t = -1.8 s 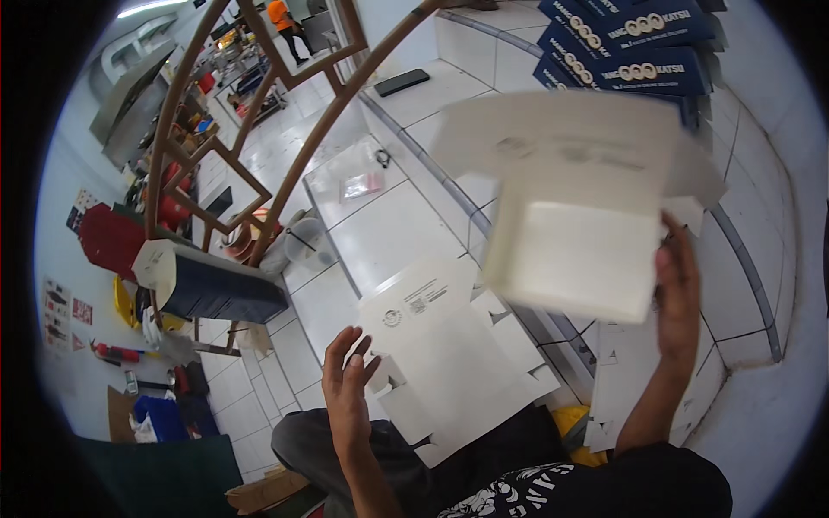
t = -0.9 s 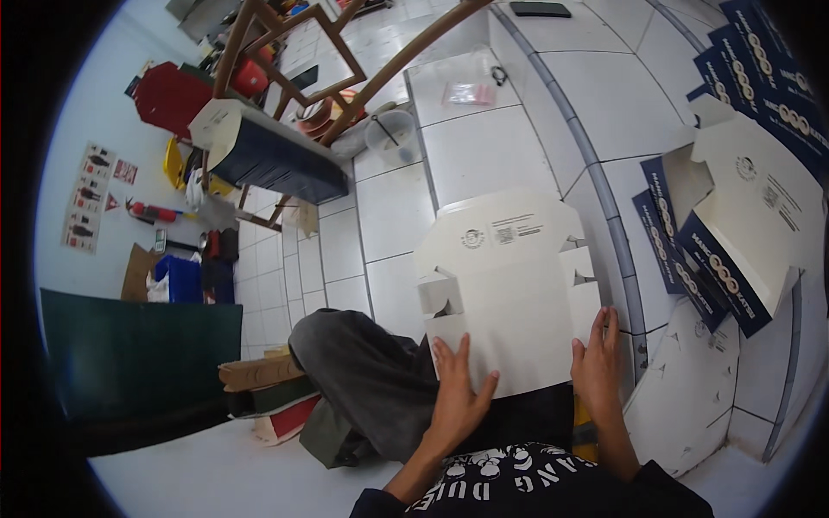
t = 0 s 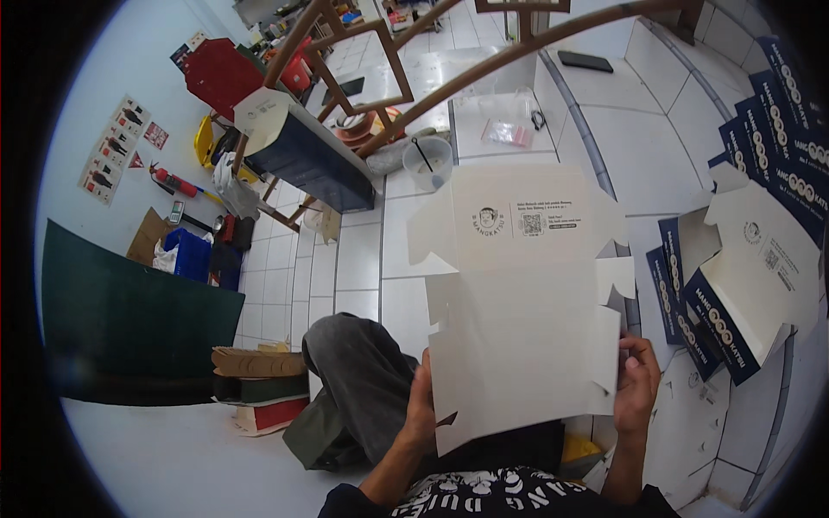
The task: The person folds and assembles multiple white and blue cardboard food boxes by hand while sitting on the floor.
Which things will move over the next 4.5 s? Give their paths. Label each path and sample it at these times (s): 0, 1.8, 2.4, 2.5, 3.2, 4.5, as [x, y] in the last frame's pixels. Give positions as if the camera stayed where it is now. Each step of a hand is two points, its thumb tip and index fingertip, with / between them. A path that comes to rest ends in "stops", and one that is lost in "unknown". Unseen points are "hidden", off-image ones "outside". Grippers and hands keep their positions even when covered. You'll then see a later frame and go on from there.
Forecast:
white and blue cardboard food box: [521, 311] [336, 270] [330, 256] [333, 257] [320, 255] [380, 294]
left hand: [443, 369]/[453, 342] [320, 330]/[339, 299] [404, 342]/[366, 315] [402, 344]/[364, 313] [407, 338]/[362, 312] [324, 398]/[308, 352]
right hand: [629, 358]/[628, 342] [445, 366]/[437, 324] [430, 371]/[418, 334] [431, 376]/[416, 341] [445, 367]/[431, 330] [362, 410]/[340, 350]

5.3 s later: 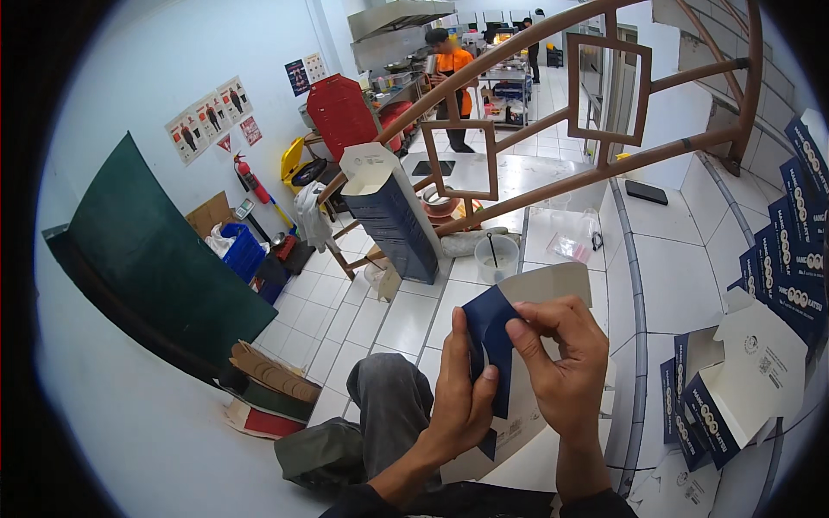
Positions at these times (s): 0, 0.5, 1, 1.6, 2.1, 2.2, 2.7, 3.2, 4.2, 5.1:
white and blue cardboard food box: [512, 337] [506, 317] [479, 316] [493, 319] [494, 313] [494, 325] [497, 325] [487, 341] [494, 326] [514, 315]
left hand: [488, 369]/[453, 308] [478, 382]/[431, 316] [386, 345]/[419, 338] [401, 348]/[434, 341] [399, 346]/[436, 340] [408, 350]/[442, 344] [416, 362]/[446, 353] [406, 368]/[434, 363] [415, 352]/[423, 342] [487, 373]/[433, 344]
right hand: [519, 326]/[529, 306] [489, 369]/[493, 336] [473, 429]/[447, 421] [562, 379]/[571, 361] [571, 375]/[620, 335] [497, 389]/[519, 332] [472, 341]/[503, 295] [540, 310]/[560, 288] [521, 385]/[523, 362] [523, 373]/[528, 356]

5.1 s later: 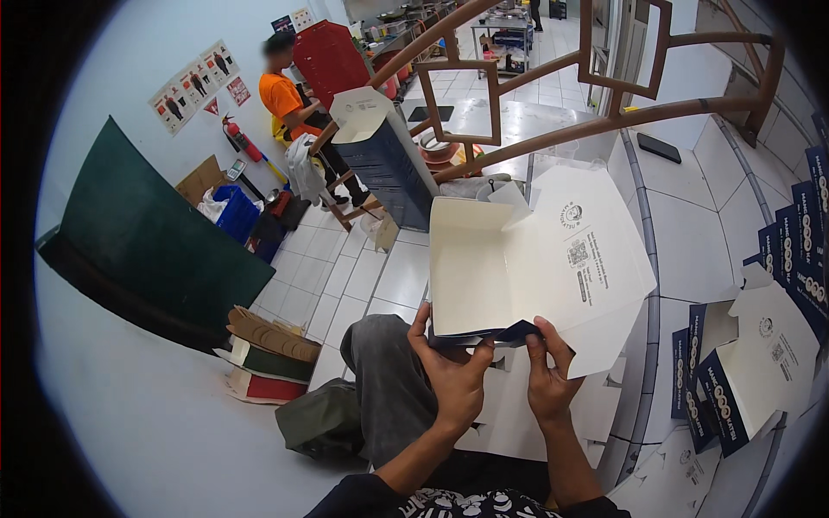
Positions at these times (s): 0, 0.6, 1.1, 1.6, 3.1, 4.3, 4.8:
white and blue cardboard food box: [525, 272] [530, 271] [524, 270] [523, 270] [538, 299] [536, 325] [499, 328]
left hand: [494, 338]/[433, 305] [504, 342]/[439, 304] [509, 343]/[439, 305] [503, 345]/[438, 307] [477, 347]/[456, 303] [495, 354]/[458, 298] [430, 313]/[438, 286]
right hand: [533, 338]/[539, 319] [535, 331]/[542, 316] [543, 332]/[550, 320] [524, 341]/[525, 328] [499, 349]/[495, 329] [488, 360]/[490, 330] [589, 343]/[591, 319]

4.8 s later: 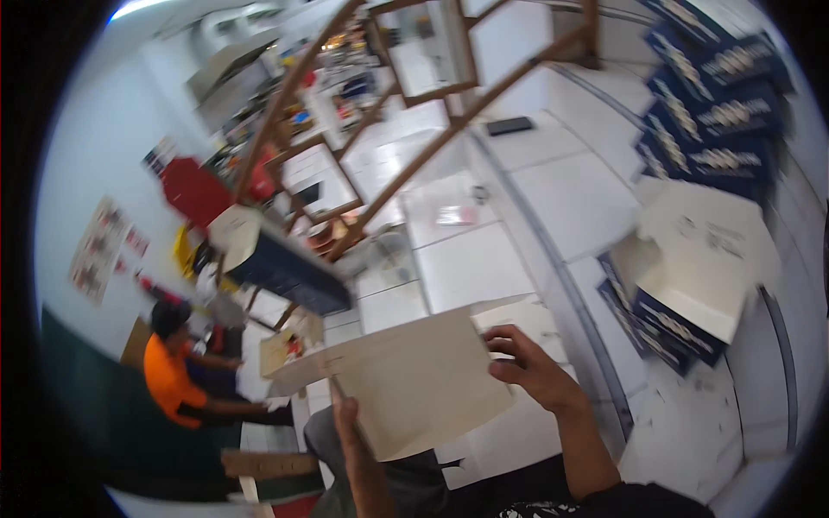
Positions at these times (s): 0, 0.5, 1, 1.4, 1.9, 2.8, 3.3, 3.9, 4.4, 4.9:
white and blue cardboard food box: [700, 275] [698, 276] [697, 278] [697, 272] [696, 285] [714, 305] hidden hidden hidden hidden
white and blue cardboard food box: [414, 382] [673, 205] [578, 187] [578, 187] [565, 180] [674, 231] [666, 252] stops
white and blue cardboard food box: [512, 414] [512, 414] [512, 414] [512, 414] [512, 414] [512, 414] [512, 414] [497, 389] [481, 351] [431, 380]
left hand: [345, 400]/[348, 372] [388, 359]/[399, 328] [446, 349]/[443, 325] [547, 205]/[525, 174] [558, 212]/[553, 174] [587, 250]/[622, 259] [485, 340]/[469, 307] [490, 451]/[458, 428] [419, 432]/[431, 415] [418, 443]/[418, 433]
right hand: [489, 361]/[488, 335] [709, 273]/[714, 250] [651, 272]/[658, 248] [689, 331]/[691, 306] [683, 355]/[678, 336] [681, 349]/[697, 326] [557, 412]/[579, 383] [565, 410]/[571, 391] [594, 387]/[591, 368] [509, 413]/[514, 395]

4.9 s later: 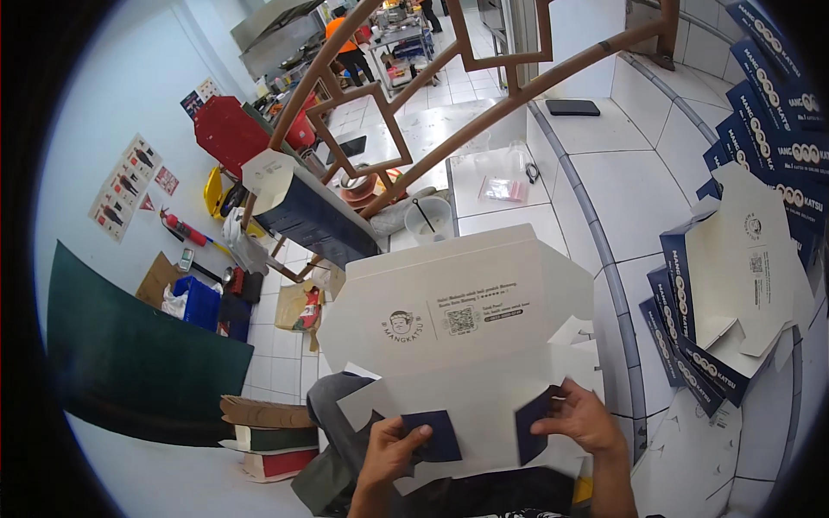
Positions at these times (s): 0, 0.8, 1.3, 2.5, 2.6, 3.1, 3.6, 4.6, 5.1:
white and blue cardboard food box: [466, 363] [401, 361] [385, 331] [375, 320] [377, 325] [366, 319] [371, 335] [429, 345] [470, 367]
left hand: [433, 425]/[435, 414] [345, 385]/[374, 359] [383, 399]/[406, 379] [417, 402]/[378, 363] [413, 403]/[371, 364] [421, 395]/[372, 361] [300, 398]/[329, 354] [371, 443]/[318, 390] [444, 411]/[379, 366]
right hand: [539, 412]/[546, 393] [526, 377]/[565, 338] [506, 385]/[532, 343] [442, 431]/[434, 393] [451, 421]/[457, 380] [448, 421]/[437, 379] [485, 380]/[468, 362] [396, 459]/[356, 433] [426, 409]/[423, 370]

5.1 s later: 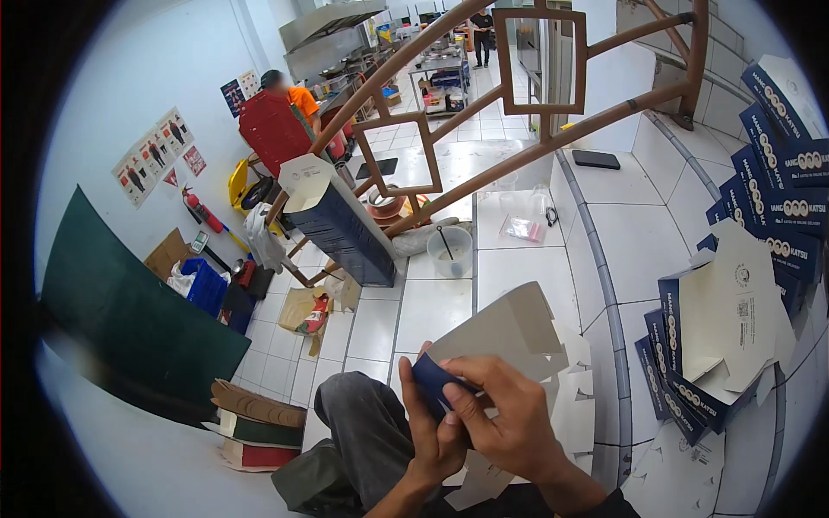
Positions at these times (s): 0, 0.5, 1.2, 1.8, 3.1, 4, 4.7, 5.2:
white and blue cardboard food box: [486, 369] [481, 369] [459, 343] [479, 352] [485, 330] [498, 319] [528, 361] [530, 360]
left hand: [457, 408]/[405, 361] [441, 391]/[404, 347] [369, 360]/[406, 348] [383, 369]/[417, 364] [462, 384]/[406, 367] [449, 382]/[419, 353] [509, 428]/[473, 364] [488, 399]/[481, 361]
right hand: [449, 396]/[452, 362] [449, 395]/[459, 379] [459, 437]/[437, 435] [570, 357]/[581, 333] [504, 380]/[512, 358] [534, 377]/[523, 372] [617, 347]/[589, 320] [511, 397]/[515, 363]

